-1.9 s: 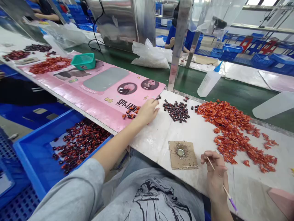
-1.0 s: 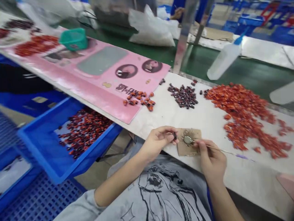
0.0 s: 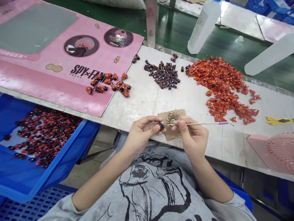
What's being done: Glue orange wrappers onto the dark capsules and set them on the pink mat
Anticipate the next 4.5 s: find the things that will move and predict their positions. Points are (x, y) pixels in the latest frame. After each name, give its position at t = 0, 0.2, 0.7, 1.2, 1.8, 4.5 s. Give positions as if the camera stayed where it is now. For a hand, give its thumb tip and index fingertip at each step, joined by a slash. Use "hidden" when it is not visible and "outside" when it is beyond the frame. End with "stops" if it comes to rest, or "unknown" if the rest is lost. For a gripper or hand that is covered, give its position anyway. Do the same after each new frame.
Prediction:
wooden glue stick with purple end: (201, 124) (194, 124) (196, 125) (195, 118) (196, 119) hidden
dark capsule: (161, 126) (160, 125) (159, 126) (161, 126) (164, 128) (149, 122)
left hand: (165, 126)/(161, 121) (164, 126)/(160, 120) (163, 125)/(160, 120) (164, 126)/(161, 120) (167, 129)/(164, 123) (144, 120)/(152, 115)
right hand: (178, 119)/(172, 125) (171, 120)/(167, 127) (177, 121)/(169, 127) (178, 118)/(175, 126) (173, 118)/(169, 126) unknown

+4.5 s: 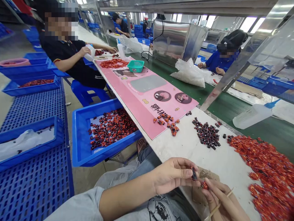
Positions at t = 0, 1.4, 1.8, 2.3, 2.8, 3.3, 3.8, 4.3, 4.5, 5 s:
wooden glue stick with purple end: hidden outside outside outside outside outside outside (210, 217) (211, 219) (214, 220)
dark capsule: (194, 175) (196, 197) (198, 203) (201, 210) (201, 206) (201, 202) (195, 196) (192, 192) (192, 192) (192, 194)
orange wrapper: hidden (197, 201) (199, 200) (206, 210) (199, 200) (203, 201) (198, 196) (196, 192) stops
left hand: (195, 173)/(194, 169) (200, 199)/(203, 203) (199, 194)/(187, 205) (201, 211)/(196, 217) (195, 197)/(186, 206) (199, 206)/(201, 197) (196, 199)/(197, 198) (193, 195)/(194, 194) stops

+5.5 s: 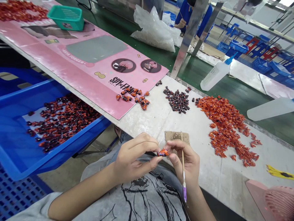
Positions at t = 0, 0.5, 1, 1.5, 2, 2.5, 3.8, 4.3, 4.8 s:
wooden glue stick with purple end: (183, 166) (183, 173) (184, 172) (202, 167) (199, 167) (208, 169) (199, 155) (202, 152) (196, 160)
dark capsule: (159, 153) (163, 160) (165, 156) (127, 101) (130, 102) (132, 103) stops
orange wrapper: (164, 152) (166, 158) (168, 154) (130, 101) (132, 103) (134, 105) stops
dark capsule: hidden hidden hidden hidden hidden hidden (158, 132) (163, 143) (166, 150)
left hand: (161, 154)/(160, 155) (164, 160)/(164, 158) (163, 153)/(166, 152) (130, 102)/(130, 104) (134, 105)/(133, 106) (164, 111)/(167, 108) (163, 135)/(161, 131) (170, 145)/(165, 139) (172, 152)/(168, 144)
right hand: (169, 153)/(167, 144) (165, 162)/(162, 153) (168, 159)/(164, 148) (188, 149)/(183, 143) (186, 147)/(181, 143) (212, 154)/(196, 142) (185, 145)/(179, 148) (188, 142)/(181, 146) (182, 151)/(172, 156)

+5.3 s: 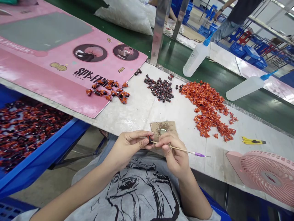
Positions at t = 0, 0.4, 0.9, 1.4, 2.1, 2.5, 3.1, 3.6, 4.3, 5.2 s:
wooden glue stick with purple end: (179, 149) (187, 141) (185, 140) (181, 142) (180, 143) (180, 142) (214, 135) (203, 118) (181, 159) (171, 159)
dark capsule: (150, 141) (149, 140) (152, 140) (152, 140) (154, 142) (153, 143) (149, 141) (147, 139) (161, 139) (156, 142)
orange wrapper: hidden hidden hidden hidden hidden hidden hidden hidden (166, 138) (159, 143)
left hand: (156, 141)/(153, 134) (155, 140)/(152, 134) (157, 141)/(152, 135) (156, 140)/(151, 135) (156, 144)/(153, 138) (156, 145)/(153, 138) (153, 144)/(147, 137) (149, 139)/(145, 135) (166, 143)/(160, 136) (161, 145)/(156, 140)
right hand: (164, 144)/(155, 149) (171, 134)/(165, 139) (171, 133)/(164, 139) (168, 136)/(160, 144) (167, 137)/(158, 144) (167, 137)/(159, 144) (203, 124)/(201, 128) (199, 116)/(195, 118) (167, 140)/(166, 138) (154, 152)/(158, 142)

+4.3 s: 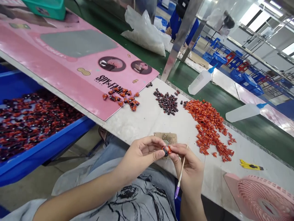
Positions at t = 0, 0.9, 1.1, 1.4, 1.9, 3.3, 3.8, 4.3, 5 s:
wooden glue stick with purple end: (181, 172) (173, 171) (171, 173) (174, 172) (179, 169) (192, 161) (201, 160) (186, 149) (185, 147)
dark capsule: (165, 150) (160, 153) (159, 156) hidden hidden hidden (111, 102) stops
orange wrapper: (169, 150) (163, 154) (162, 156) (160, 159) (165, 157) (108, 100) (108, 103) stops
left hand: (170, 155)/(165, 147) (166, 156)/(161, 150) (165, 155)/(162, 156) (164, 156)/(163, 163) (171, 158)/(162, 163) (107, 102)/(105, 105) (167, 113)/(168, 114) (157, 120)/(162, 121) (161, 143)/(158, 139)
right hand: (170, 152)/(169, 150) (157, 162)/(163, 153) (159, 159)/(160, 156) (161, 161)/(158, 159) (165, 162)/(166, 158) (188, 143)/(183, 136) (197, 144)/(186, 143) (175, 143)/(169, 146) (175, 140)/(169, 143)

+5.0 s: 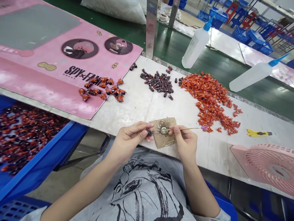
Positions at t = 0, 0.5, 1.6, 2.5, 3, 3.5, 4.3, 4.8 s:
wooden glue stick with purple end: (187, 129) (191, 137) (192, 136) (184, 135) (186, 136) (190, 137) (187, 141) (214, 141)
dark capsule: (149, 132) (156, 138) (155, 140) (158, 141) (159, 141) (159, 140) (159, 142) (158, 144)
left hand: (155, 132)/(153, 127) (161, 135)/(157, 133) (159, 139)/(155, 135) (162, 140)/(158, 135) (164, 140)/(159, 136) (163, 138)/(158, 135) (163, 141)/(159, 137) (163, 142)/(159, 138)
right hand: (173, 125)/(169, 128) (177, 132)/(167, 137) (175, 131)/(167, 137) (172, 132)/(167, 137) (173, 132)/(166, 137) (175, 132)/(168, 135) (170, 138)/(162, 141) (196, 131)/(187, 128)

